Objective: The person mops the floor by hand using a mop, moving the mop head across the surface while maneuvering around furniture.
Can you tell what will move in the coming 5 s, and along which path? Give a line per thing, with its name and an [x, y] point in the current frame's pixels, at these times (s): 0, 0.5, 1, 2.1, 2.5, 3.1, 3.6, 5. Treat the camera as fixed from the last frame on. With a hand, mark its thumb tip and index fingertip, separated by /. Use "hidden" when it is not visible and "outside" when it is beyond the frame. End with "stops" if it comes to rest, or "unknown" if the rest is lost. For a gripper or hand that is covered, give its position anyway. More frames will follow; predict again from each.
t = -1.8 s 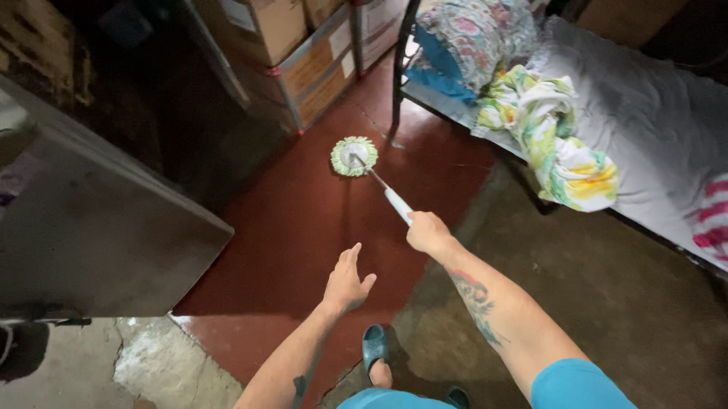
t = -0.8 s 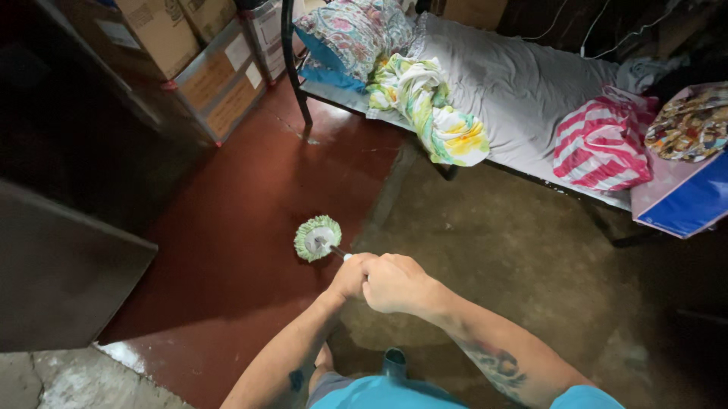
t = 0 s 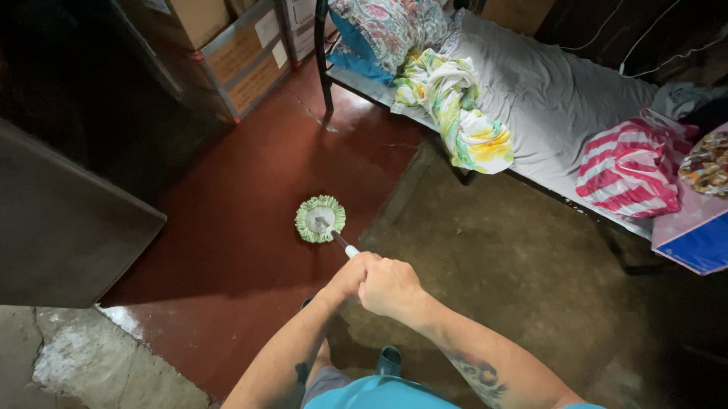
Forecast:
spin mop with green-white head and white grip: [338, 237] [300, 199] [269, 160] [267, 155] [293, 219] [342, 308] [292, 275] [152, 204]
left hand: [381, 287]/[380, 276] [335, 245]/[336, 220] [288, 226]/[279, 202] [277, 227]/[270, 206] [326, 261]/[331, 244] [399, 338]/[403, 326] [349, 307]/[347, 301] [189, 310]/[167, 285]
right hand: [365, 285]/[371, 275] [324, 239]/[326, 229] [306, 202]/[307, 193] [299, 206]/[296, 195] [322, 273]/[316, 268] [414, 356]/[404, 338] [346, 319]/[341, 309] [209, 239]/[209, 231]

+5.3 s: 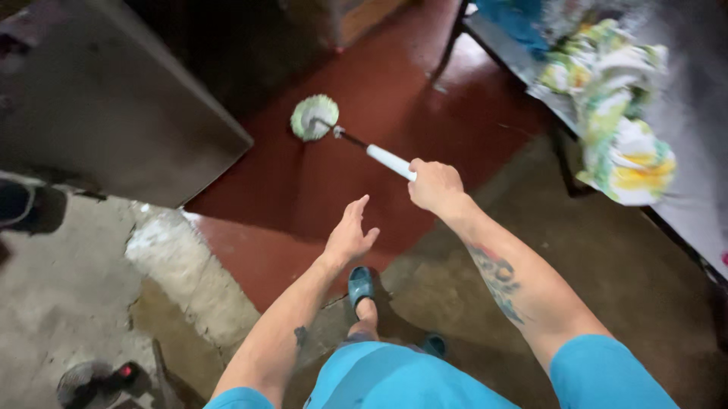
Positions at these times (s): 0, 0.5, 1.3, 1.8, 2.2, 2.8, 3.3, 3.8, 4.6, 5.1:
spin mop with green-white head and white grip: [351, 139] [458, 235] [533, 222] [514, 124] [512, 70] [518, 75] [551, 148] [551, 246] [538, 156] [535, 88]
left hand: [376, 232]/[364, 196] [495, 274]/[495, 259] [525, 294]/[527, 261] [484, 239]/[480, 210] [460, 199]/[456, 176] [459, 193]/[453, 172] [514, 238]/[512, 211] [545, 301]/[544, 294] [500, 237]/[493, 196] [479, 197]/[468, 160]
right hand: [414, 183]/[414, 170] [531, 305]/[524, 287] [538, 299]/[539, 296] [521, 184]/[522, 181] [519, 114]/[523, 109] [536, 134]/[534, 131] [558, 214]/[562, 216] [554, 331]/[547, 319] [510, 221]/[508, 212] [511, 140]/[515, 131]

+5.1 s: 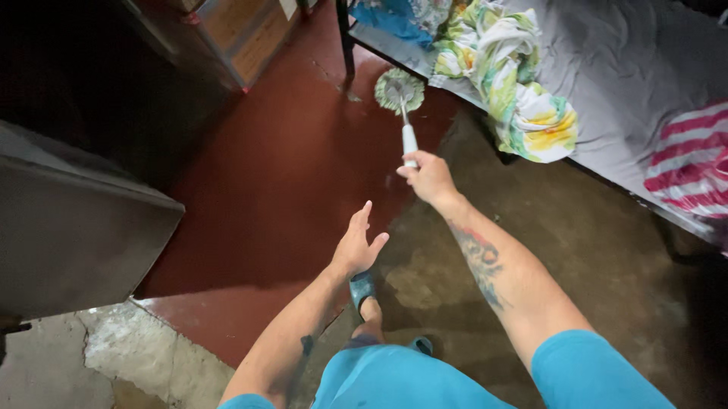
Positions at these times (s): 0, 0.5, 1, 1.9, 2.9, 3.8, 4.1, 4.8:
spin mop with green-white head and white grip: [405, 116] [430, 109] [442, 164] [458, 274] [453, 165] [454, 137] [459, 117] [439, 58]
left hand: [386, 238]/[367, 203] [379, 235]/[359, 202] [429, 267]/[414, 226] [468, 332]/[463, 317] [430, 283]/[426, 243] [429, 206]/[423, 179] [434, 189]/[427, 167] [435, 148]/[428, 126]
right hand: [401, 170]/[404, 159] [457, 178]/[459, 170] [453, 238]/[461, 226] [447, 382]/[443, 368] [483, 231]/[493, 215] [490, 185]/[488, 184] [525, 149]/[523, 146] [506, 74]/[509, 65]

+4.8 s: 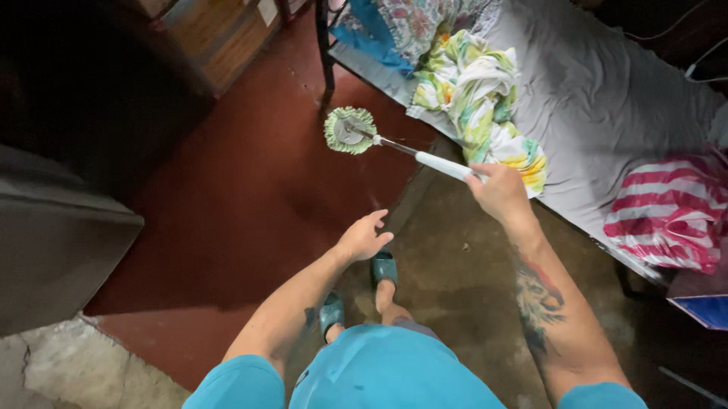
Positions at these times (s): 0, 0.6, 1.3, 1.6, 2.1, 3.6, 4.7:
spin mop with green-white head and white grip: [398, 147] [395, 178] [351, 160] [311, 124] [291, 73] [307, 311] [332, 359]
left hand: [389, 237]/[384, 209] [434, 234]/[441, 197] [382, 200]/[387, 193] [335, 195]/[319, 164] [283, 236]/[258, 213] [363, 328]/[366, 302] [385, 390]/[382, 373]
right hand: [467, 176]/[472, 165] [470, 237]/[466, 231] [402, 224]/[400, 213] [325, 186]/[328, 188] [332, 103]/[334, 100] [326, 390]/[325, 369] outside

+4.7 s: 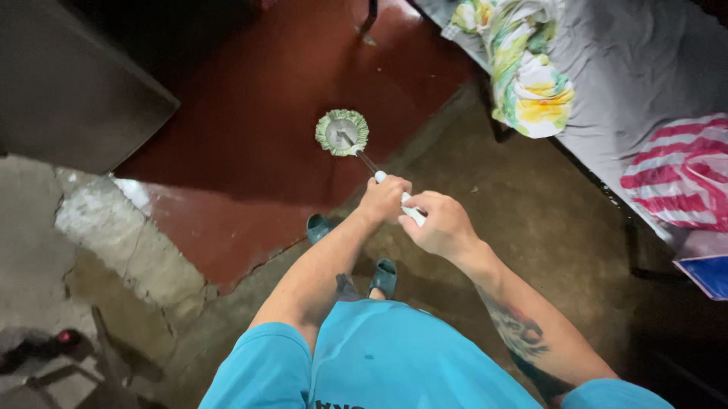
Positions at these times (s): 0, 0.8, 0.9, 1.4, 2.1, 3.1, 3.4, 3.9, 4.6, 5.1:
spin mop with green-white head and white grip: [367, 162] [259, 290] [242, 299] [187, 327] [177, 331] [181, 330] [143, 337] [23, 348] [59, 336] outside
left hand: [404, 214]/[405, 200] [335, 262]/[332, 263] [310, 268]/[311, 269] [252, 289]/[247, 280] [257, 287]/[240, 290] [273, 294]/[268, 290] [239, 312]/[239, 308] [148, 331]/[107, 332] [175, 299]/[170, 308] [112, 317]/[70, 306]
right hand: [403, 220]/[407, 205] [337, 277]/[327, 268] [313, 293]/[300, 286] [211, 328]/[187, 323] [209, 328]/[200, 326] [253, 328]/[239, 327] [231, 347]/[212, 336] [124, 342]/[111, 333] [144, 344]/[133, 341] [61, 364]/[48, 356]

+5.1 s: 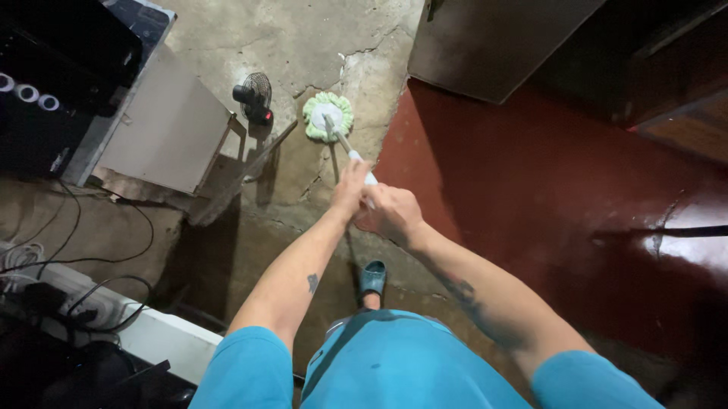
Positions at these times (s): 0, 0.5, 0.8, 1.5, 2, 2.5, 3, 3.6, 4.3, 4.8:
spin mop with green-white head and white grip: [344, 142] [350, 153] [364, 189] [353, 184] [383, 193] [389, 228] [389, 199] [355, 110] [435, 169] [448, 252]
left hand: [370, 194]/[370, 162] [393, 213]/[383, 176] [404, 251]/[399, 236] [373, 227]/[376, 213] [404, 246]/[408, 236] [414, 282]/[418, 279] [425, 255]/[428, 244] [356, 180]/[361, 150] [425, 238]/[422, 195] [442, 306]/[455, 275]
right hand: [358, 210]/[362, 200] [392, 221]/[392, 220] [396, 288]/[396, 284] [357, 259]/[357, 250] [410, 274]/[408, 262] [422, 322]/[417, 316] [440, 287]/[433, 279] [355, 183]/[357, 185] [484, 236]/[486, 232] [464, 360]/[465, 346]

